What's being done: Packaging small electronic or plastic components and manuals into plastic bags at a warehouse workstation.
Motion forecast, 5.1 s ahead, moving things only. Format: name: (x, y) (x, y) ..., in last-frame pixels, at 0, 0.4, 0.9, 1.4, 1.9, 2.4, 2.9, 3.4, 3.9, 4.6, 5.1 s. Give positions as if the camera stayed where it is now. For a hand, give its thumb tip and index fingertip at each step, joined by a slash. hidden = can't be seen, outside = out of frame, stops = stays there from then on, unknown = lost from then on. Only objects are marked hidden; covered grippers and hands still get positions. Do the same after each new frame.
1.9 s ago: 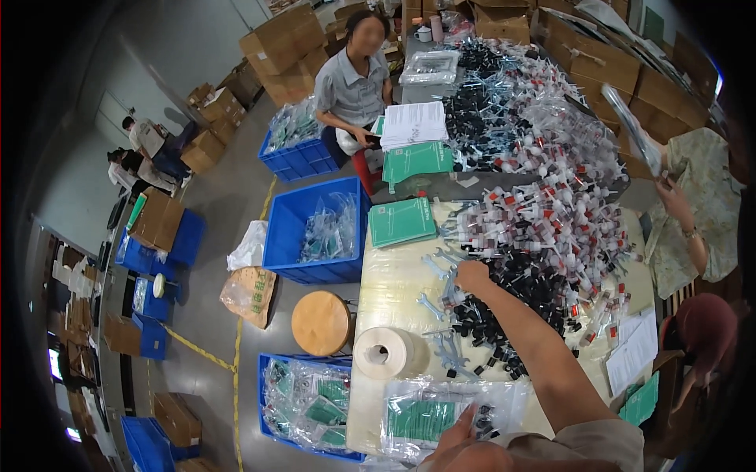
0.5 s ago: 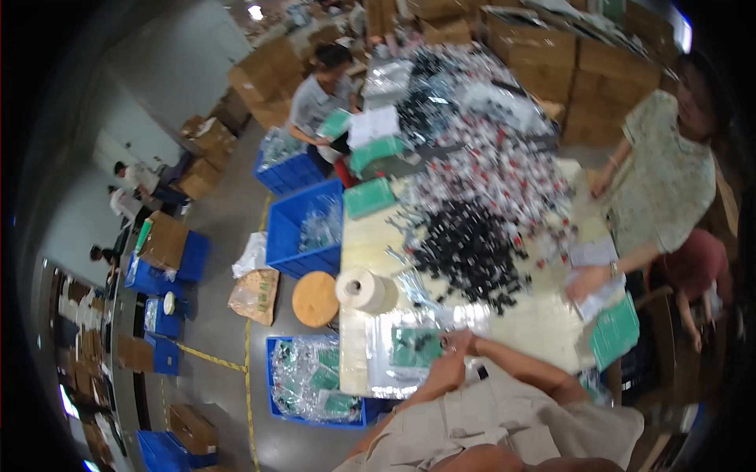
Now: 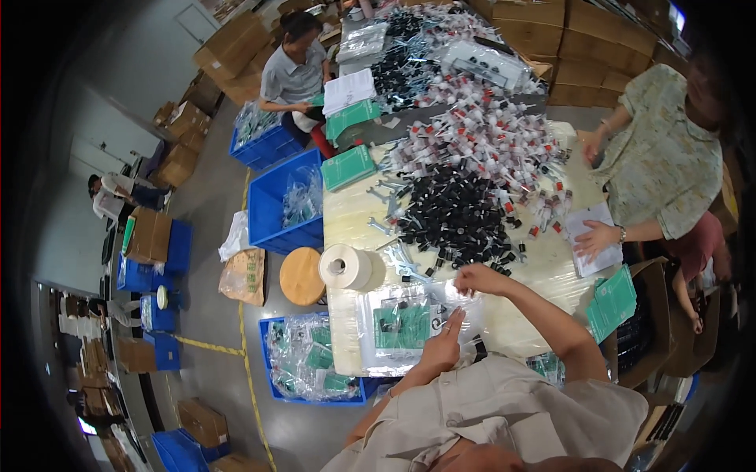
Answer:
clear plastic bag with green manual and parts: (419, 322) (405, 314) (401, 319) (403, 320) (401, 323) (429, 324) (438, 307) (443, 296) (423, 312) (415, 334) (477, 357)
small silver wrench: hidden hidden hidden (406, 261) (468, 318) (435, 319) (391, 319) (392, 315) (387, 321) hidden hidden
small bottle with red cap: hidden hidden hidden hidden hidden hidden (547, 212) (530, 204) (504, 303) hidden hidden
left hand: (451, 345)/(460, 312) (439, 349)/(444, 316) (436, 345)/(440, 317) (433, 343)/(438, 316) (448, 339)/(450, 305) (459, 350)/(472, 315) (455, 341)/(466, 306) (448, 339)/(458, 305) (454, 344)/(460, 309) (435, 353)/(440, 316) (397, 346)/(433, 316)
right hand: (455, 284)/(458, 289) (401, 239)/(402, 236) (409, 266)/(409, 262) (411, 258)/(411, 254) (481, 318)/(472, 316) (439, 320)/(431, 318) (526, 232)/(539, 219) (527, 217)/(532, 205) (505, 302)/(500, 304) (469, 348)/(461, 335) (461, 363)/(467, 359)

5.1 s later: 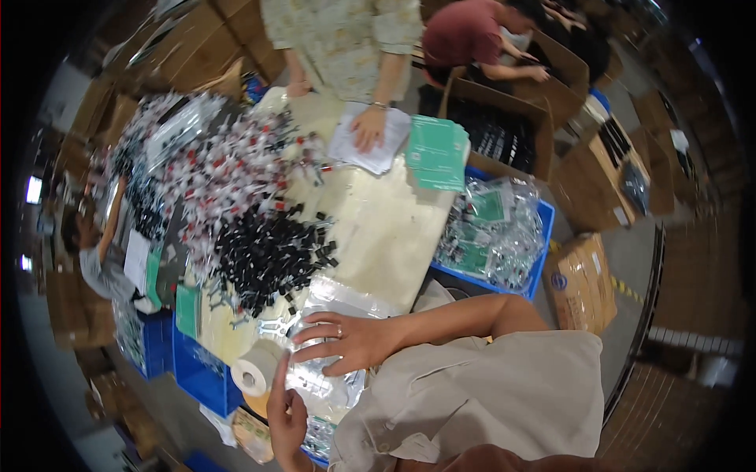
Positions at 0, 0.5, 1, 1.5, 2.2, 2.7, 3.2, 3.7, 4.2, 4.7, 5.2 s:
clear plastic bag with green manual and parts: (337, 354) (460, 294) (482, 238) (462, 225) (462, 225) (462, 225) (462, 225) hidden hidden hidden hidden
clear printed plastic bag: hidden (355, 332) (342, 336) (330, 336) (329, 340) stops
left hand: (296, 402)/(284, 362) (363, 334)/(370, 299) (344, 334)/(340, 315) (366, 331)/(350, 326) (363, 310)/(358, 312) (358, 323)/(357, 325) (353, 327)/(347, 326) (340, 337)/(340, 331) (336, 334)/(338, 336) (336, 336)/(337, 338) (333, 348)/(321, 338)
right hand: (334, 370)/(333, 364) (483, 304)/(472, 304) (524, 245)/(520, 244) (485, 275)/(482, 270) (366, 308)/(361, 306) (350, 320)/(345, 312) (346, 329)/(348, 326) (336, 336)/(340, 333) (333, 338)/(347, 334) (336, 334)/(349, 334) (330, 338)/(347, 343)

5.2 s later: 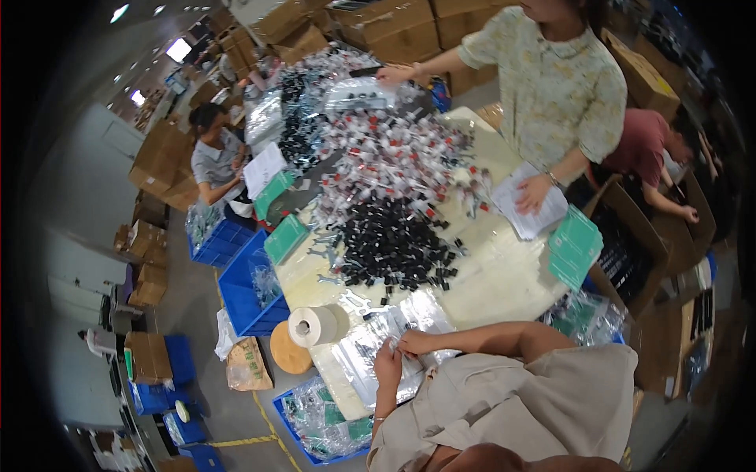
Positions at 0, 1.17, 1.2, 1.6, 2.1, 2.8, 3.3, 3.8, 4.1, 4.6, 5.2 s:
green manual card: hidden (574, 246) (574, 246) (572, 247) (573, 245) (491, 257) (417, 348) (417, 347) (420, 345) (393, 354) (392, 338)
white instruction sheet: (530, 201) (530, 201) (530, 201) (530, 201) (530, 201) (530, 201) (530, 201) (524, 198) (517, 208) (408, 289) (412, 315)
left hand: (395, 352)/(391, 338) (395, 354)/(389, 330) (395, 354)/(389, 330) (399, 354)/(393, 332) (404, 355)/(398, 331) (412, 342)/(413, 337) (396, 345)/(400, 348) (395, 346)/(400, 358) (399, 344)/(404, 354) (375, 362)/(383, 357) (386, 353)/(395, 346)
right hand: (398, 343)/(409, 355) (547, 255)/(560, 237) (547, 255)/(560, 237) (548, 253)/(554, 245) (549, 256)/(554, 256) (488, 290)/(483, 283) (486, 246)/(494, 232) (516, 232)/(524, 221) (529, 215)/(534, 216) (426, 313)/(416, 310) (451, 318)/(440, 322)

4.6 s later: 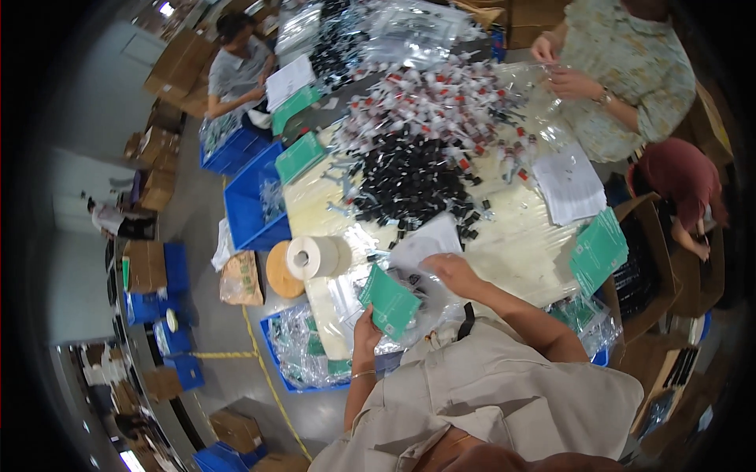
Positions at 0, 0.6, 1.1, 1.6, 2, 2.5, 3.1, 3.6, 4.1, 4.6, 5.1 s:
clear printed plastic bag: (384, 301) (384, 301) (384, 301) (399, 297) (384, 301) (389, 301) (391, 300) (392, 298) (403, 292) (394, 292) (394, 296)
green manual card: (390, 301) (393, 284) (445, 268) (459, 258) (433, 278) (431, 296) (432, 295) (397, 300) (388, 288) (386, 294) (373, 295)
white instruction sheet: (425, 245) (423, 268) (406, 267) (422, 265) (434, 309) (439, 327) (436, 324) hidden hidden hidden hidden
left hand: (369, 306)/(379, 302) (383, 298)/(393, 293) (427, 279)/(426, 290) (387, 310)/(379, 289) (393, 319)/(388, 287) (404, 313)/(401, 283) (394, 315)/(391, 285) (415, 314)/(417, 284) (415, 332)/(436, 304) (386, 317)/(403, 307) (389, 320)/(397, 297)
right hand: (436, 270)/(427, 265) (459, 281)/(446, 282) (483, 263)/(474, 258) (485, 246)/(486, 240) (457, 268)/(457, 273) (454, 276)/(456, 284) (455, 279)/(455, 285) (425, 291)/(422, 294) (400, 301)/(403, 300) (421, 316)/(414, 310) (470, 236)/(465, 226)

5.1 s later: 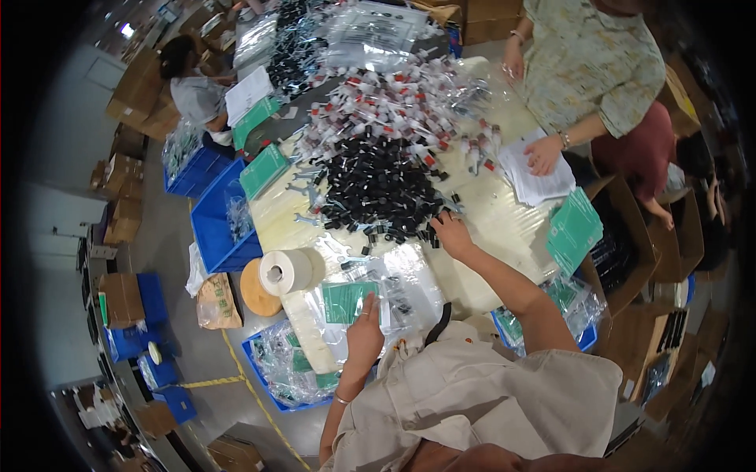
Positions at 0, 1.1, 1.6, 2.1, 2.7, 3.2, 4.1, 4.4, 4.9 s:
clear printed plastic bag: (372, 301) (372, 302) (372, 304) (371, 304) (372, 308) (370, 303) (357, 302) (367, 302) (358, 313)
green manual card: (351, 302) (348, 312) (345, 317) (343, 317) (346, 322) (352, 318) (336, 314) (348, 313) (335, 320)
handful of black plastic caps: (438, 228) (435, 219) (389, 170) (351, 133) hidden hidden (406, 289) (396, 294) (330, 333)
left hand: (371, 326)/(376, 302) (386, 317)/(389, 298) (388, 315)/(387, 297) (384, 308)/(384, 289) (385, 310)/(383, 291) (393, 296)/(389, 282) (388, 299)/(376, 278) (411, 313)/(406, 284) (387, 328)/(376, 301)
right hand: (442, 232)/(435, 223) (430, 199)/(426, 203) (352, 142)/(354, 138) (341, 126)/(344, 130) (318, 162)/(321, 160) (324, 151)/(326, 148) (393, 281)/(397, 290) (389, 300)/(379, 298) (367, 285)/(372, 290)

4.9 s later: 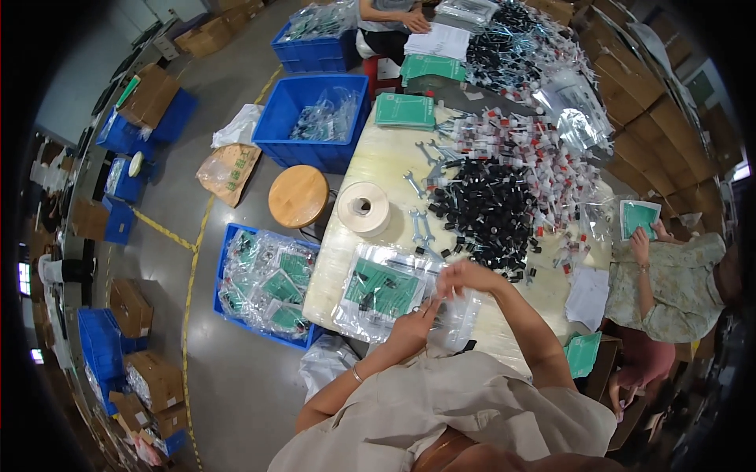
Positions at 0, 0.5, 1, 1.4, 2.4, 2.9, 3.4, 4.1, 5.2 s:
clear printed plastic bag: (404, 297) (409, 292) (410, 293) (410, 289) (429, 296) (437, 297) (441, 282) stops
green manual card: (383, 289) (386, 285) (384, 286) (382, 284) (410, 287) (423, 289) (418, 274) (422, 272) (426, 274)
handful of black plastic caps: (369, 296) (373, 294) (369, 297) (369, 299) (395, 302) hidden hidden hidden hidden
thin metal tool: hidden hidden hidden (454, 188) (486, 300) (415, 274) hidden hidden hidden
left hand: (423, 329)/(436, 302) (424, 325)/(440, 299) (430, 331)/(440, 291) (431, 323)/(449, 293) (456, 319)/(477, 291) (455, 339)/(484, 316) (443, 309)/(465, 281) (425, 305)/(438, 273) (451, 325)/(469, 293)
right hand: (442, 285)/(441, 292) (434, 248)/(435, 244) (451, 199)/(451, 197) (456, 200)/(458, 191) (474, 303)/(472, 302) (450, 319)/(439, 311) (414, 296)/(408, 282) (431, 173)/(431, 167) (462, 307)/(453, 300)

